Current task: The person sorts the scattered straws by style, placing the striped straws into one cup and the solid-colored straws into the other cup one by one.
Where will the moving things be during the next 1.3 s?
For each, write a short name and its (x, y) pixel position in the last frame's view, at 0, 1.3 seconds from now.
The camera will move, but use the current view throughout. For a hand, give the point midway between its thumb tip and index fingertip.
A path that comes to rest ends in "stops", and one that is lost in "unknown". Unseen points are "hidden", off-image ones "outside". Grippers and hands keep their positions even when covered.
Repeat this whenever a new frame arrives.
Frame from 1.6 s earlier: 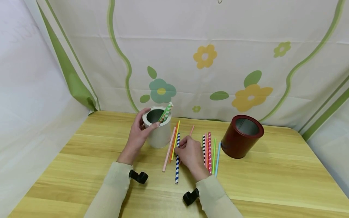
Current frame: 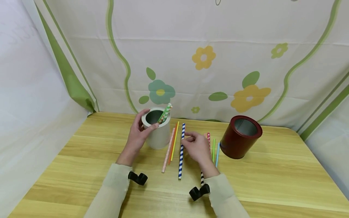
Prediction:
blue and white striped straw: (182, 151) (192, 129)
right hand: (183, 138) (200, 121)

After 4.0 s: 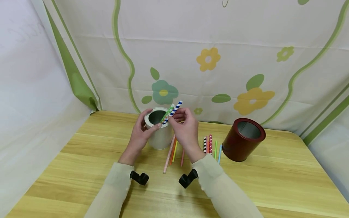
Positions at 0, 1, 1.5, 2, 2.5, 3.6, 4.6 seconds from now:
pale pink patterned straw: (170, 151) (170, 151) (170, 151) (170, 151) (170, 151) (170, 150) (174, 145)
right hand: (172, 115) (173, 116) (178, 123) (179, 130) (173, 140) (170, 147) (174, 139)

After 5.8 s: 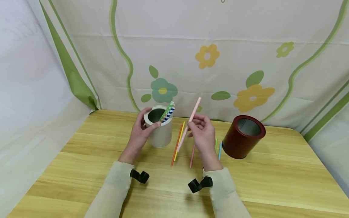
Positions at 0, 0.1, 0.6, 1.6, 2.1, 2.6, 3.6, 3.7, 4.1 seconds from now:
pale pink patterned straw: (189, 124) (190, 123) (196, 117) (195, 112) (182, 109) (175, 109) (170, 113) stops
right hand: (191, 119) (193, 118) (198, 114) (197, 112) (181, 110) (171, 112) (170, 114) (172, 114) (190, 117)

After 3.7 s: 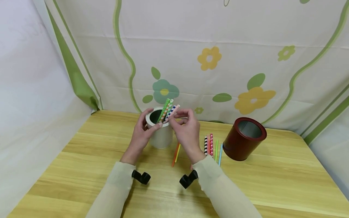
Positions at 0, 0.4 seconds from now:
right hand: (174, 115) (191, 119)

